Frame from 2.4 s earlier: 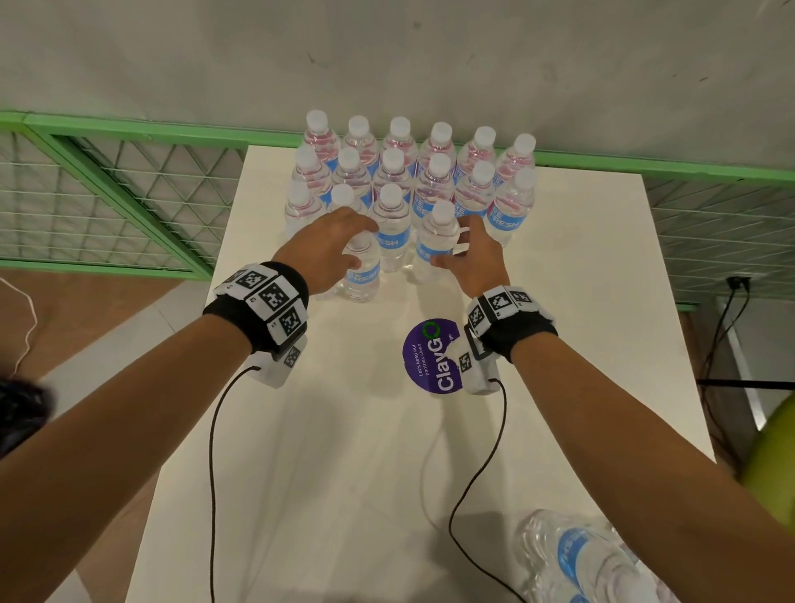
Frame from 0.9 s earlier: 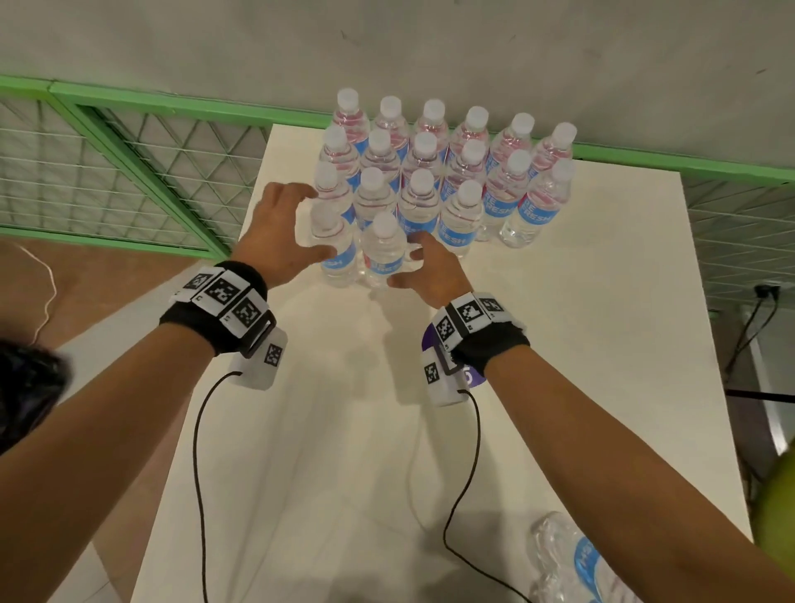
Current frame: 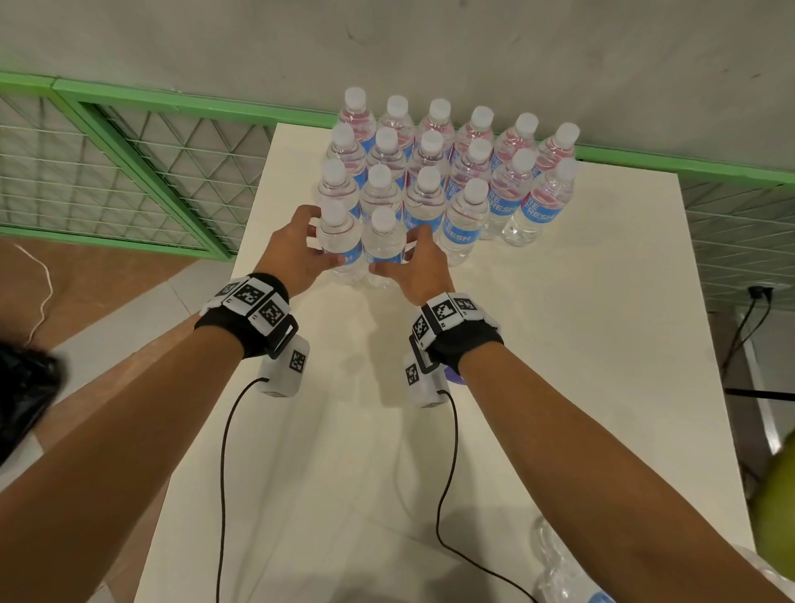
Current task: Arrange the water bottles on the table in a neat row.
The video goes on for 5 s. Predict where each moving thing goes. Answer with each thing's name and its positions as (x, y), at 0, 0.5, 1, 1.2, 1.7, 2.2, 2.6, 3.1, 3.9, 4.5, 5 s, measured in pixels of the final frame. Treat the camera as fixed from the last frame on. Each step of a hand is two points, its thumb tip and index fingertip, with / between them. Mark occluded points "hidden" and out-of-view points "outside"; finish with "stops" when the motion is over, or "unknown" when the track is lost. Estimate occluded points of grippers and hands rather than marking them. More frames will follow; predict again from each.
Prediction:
clear water bottle with blue label: hidden hidden hidden hidden hidden (516, 402) (433, 292) (431, 282) (427, 259) (422, 255) (420, 251)
clear water bottle with blue label: hidden hidden hidden hidden (726, 598) (716, 536) (560, 332) (522, 287) (509, 241) (505, 226) (506, 226)
left hand: (345, 258)/(326, 216) (339, 256)/(320, 216) (312, 288)/(294, 265) (394, 354)/(391, 344) outside/(686, 589) (542, 422)/(548, 380) (468, 287)/(446, 267) (438, 295)/(457, 244) (430, 262)/(444, 213) (431, 261)/(429, 211) (422, 241)/(428, 212)
right hand: (370, 263)/(405, 239) (364, 264)/(398, 243) (395, 284)/(422, 253) (496, 314)/(505, 292) (723, 597)/(729, 549) (754, 506)/(734, 501) (587, 312)/(570, 304) (531, 305)/(532, 251) (505, 268)/(527, 235) (499, 249)/(522, 225) (418, 275)/(442, 253)

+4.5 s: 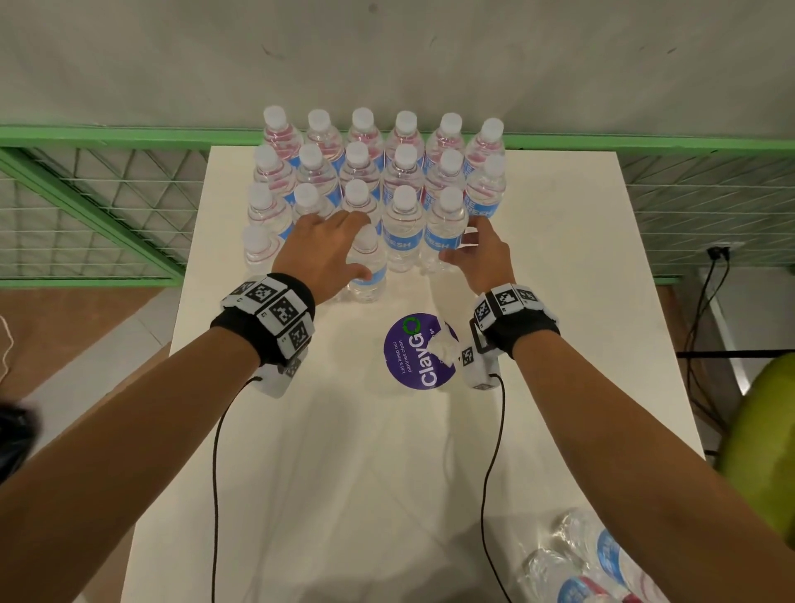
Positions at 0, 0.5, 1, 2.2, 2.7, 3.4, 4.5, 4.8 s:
clear water bottle with blue label: (605, 550) (605, 550) (605, 550) (605, 550) (618, 552) (435, 303) (424, 280) (421, 269)
clear water bottle with blue label: outside outside outside outside outside (519, 321) (485, 281) (489, 249)
left hand: (370, 274)/(362, 223) (357, 255)/(360, 226) (364, 256)/(351, 232) (607, 547)/(639, 509) (634, 547)/(677, 561) (437, 286)/(444, 266) (419, 283)/(428, 245) (420, 272)/(422, 231)
right hand: (440, 252)/(462, 224) (360, 288)/(385, 263) (371, 283)/(378, 254) (704, 549)/(701, 510) outside (549, 308)/(522, 295) (490, 304)/(503, 257) (495, 263)/(507, 229)

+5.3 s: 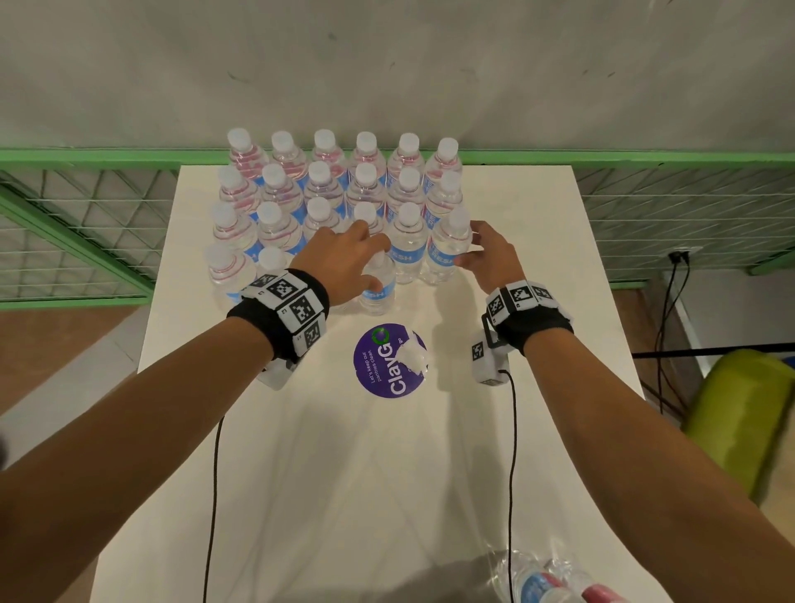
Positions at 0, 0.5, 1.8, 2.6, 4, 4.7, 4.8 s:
clear water bottle with blue label: (538, 584) (538, 584) (538, 584) (538, 584) (440, 361) (435, 323) (431, 305)
clear water bottle with blue label: (596, 592) (596, 592) (596, 592) hidden (492, 354) (466, 286) (463, 285)
left hand: (380, 284)/(383, 245) (378, 279)/(385, 246) (380, 281)/(375, 245) (538, 526)/(576, 503) (452, 392)/(463, 340) (447, 310)/(444, 280) (442, 294)/(442, 264)
right hand: (456, 262)/(459, 230) (456, 263)/(462, 228) (454, 258)/(463, 229) (650, 401)/(652, 348) (506, 405)/(528, 351) (464, 318)/(481, 279) (464, 314)/(478, 274)

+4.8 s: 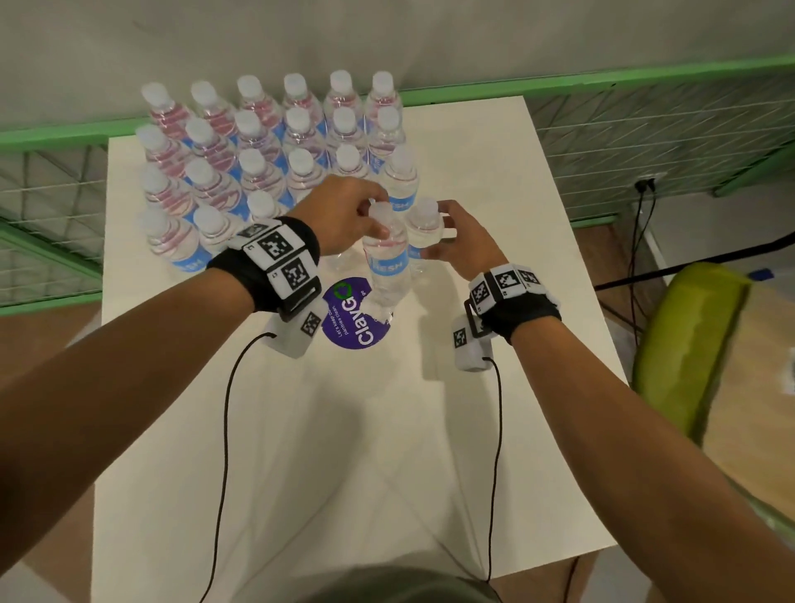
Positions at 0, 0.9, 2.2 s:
clear water bottle with blue label: (386, 252) (370, 240) (367, 231)
clear water bottle with blue label: (422, 231) (406, 228) (403, 225)
left hand: (387, 235)/(386, 205) (371, 246)/(375, 204) (363, 241)/(366, 184)
right hand: (418, 256)/(428, 215) (410, 248)/(421, 214) (404, 242)/(417, 212)

